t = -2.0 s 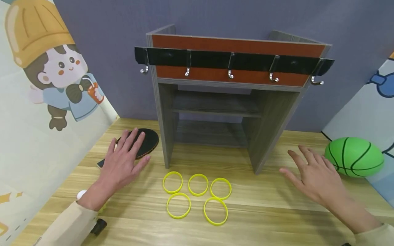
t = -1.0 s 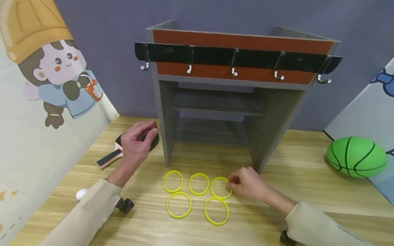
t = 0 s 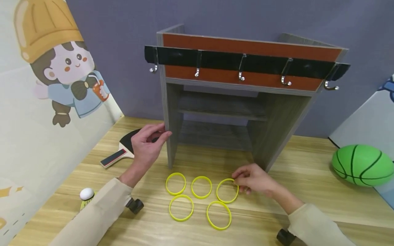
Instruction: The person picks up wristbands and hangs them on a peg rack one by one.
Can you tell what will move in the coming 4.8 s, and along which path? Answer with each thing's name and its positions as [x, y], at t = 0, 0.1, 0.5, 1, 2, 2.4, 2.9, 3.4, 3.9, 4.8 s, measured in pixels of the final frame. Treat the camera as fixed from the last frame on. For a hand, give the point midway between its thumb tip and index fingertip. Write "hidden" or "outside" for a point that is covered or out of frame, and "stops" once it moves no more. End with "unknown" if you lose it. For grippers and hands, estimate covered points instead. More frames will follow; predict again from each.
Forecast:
yellow wristband: [227, 191] [228, 189] [226, 175] [223, 146] [198, 109] [173, 93] [160, 83] [162, 82] [163, 85] [155, 86]
right hand: [235, 183] [237, 182] [240, 173] [241, 150] [217, 115] [196, 99] [183, 90] [184, 89] [182, 93] [202, 168]

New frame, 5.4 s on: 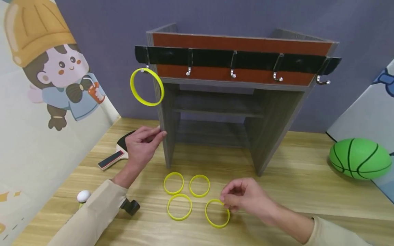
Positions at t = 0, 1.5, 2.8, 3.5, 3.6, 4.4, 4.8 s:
yellow wristband: [217, 213] [217, 212] [230, 205] [238, 175] [238, 172] [234, 131] [225, 120]
right hand: [223, 201] [227, 210] [244, 203] [253, 178] [253, 176] [250, 135] [241, 123]

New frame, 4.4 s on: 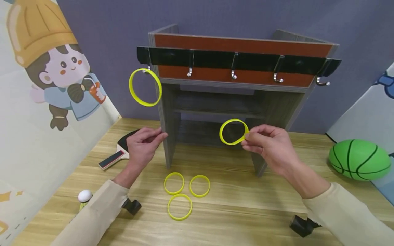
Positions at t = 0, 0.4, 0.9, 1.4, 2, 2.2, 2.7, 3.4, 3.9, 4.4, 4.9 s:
yellow wristband: [234, 132] [225, 121] [207, 99] [194, 85] [192, 87] [191, 88] stops
right hand: [249, 136] [241, 124] [225, 103] [212, 91] [209, 91] [208, 92] [210, 100] [203, 154] [211, 188] [216, 197] [214, 191]

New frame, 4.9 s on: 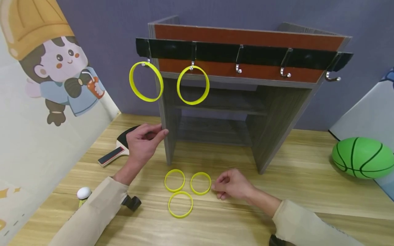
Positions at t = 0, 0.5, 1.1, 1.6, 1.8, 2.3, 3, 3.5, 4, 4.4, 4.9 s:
yellow wristband: [201, 183] [201, 183] [204, 185] [207, 186] [211, 178] [218, 164] [232, 149] [239, 141] [243, 130] [245, 119] [246, 100]
right hand: [215, 190] [211, 184] [214, 185] [218, 181] [222, 175] [231, 164] [247, 152] [254, 146] [259, 135] [262, 125] [265, 104]

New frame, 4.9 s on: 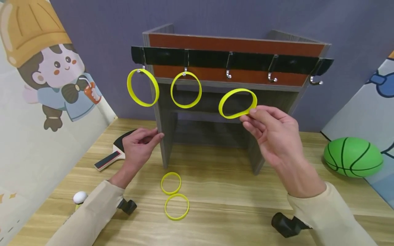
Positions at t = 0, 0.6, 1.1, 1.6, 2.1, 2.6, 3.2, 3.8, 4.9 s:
yellow wristband: [238, 103] [231, 85] [226, 90] stops
yellow wristband: [177, 206] [177, 206] [177, 206] [177, 206] [177, 206] [177, 206] [177, 206] [176, 207] [178, 215]
right hand: [254, 107] [247, 90] [243, 95] [234, 121] [214, 177] [200, 207] [189, 205] [186, 204] [191, 210]

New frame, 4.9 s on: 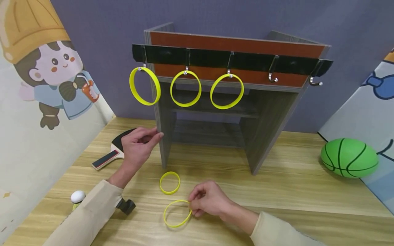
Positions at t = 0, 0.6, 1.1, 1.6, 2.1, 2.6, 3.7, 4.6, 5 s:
yellow wristband: [178, 214] [186, 220] [203, 207] [228, 175] [254, 137] [273, 108] [272, 91] [268, 95] [268, 95]
right hand: [191, 208] [201, 214] [219, 204] [244, 176] [270, 140] [291, 108] [288, 95] [281, 104] [268, 131]

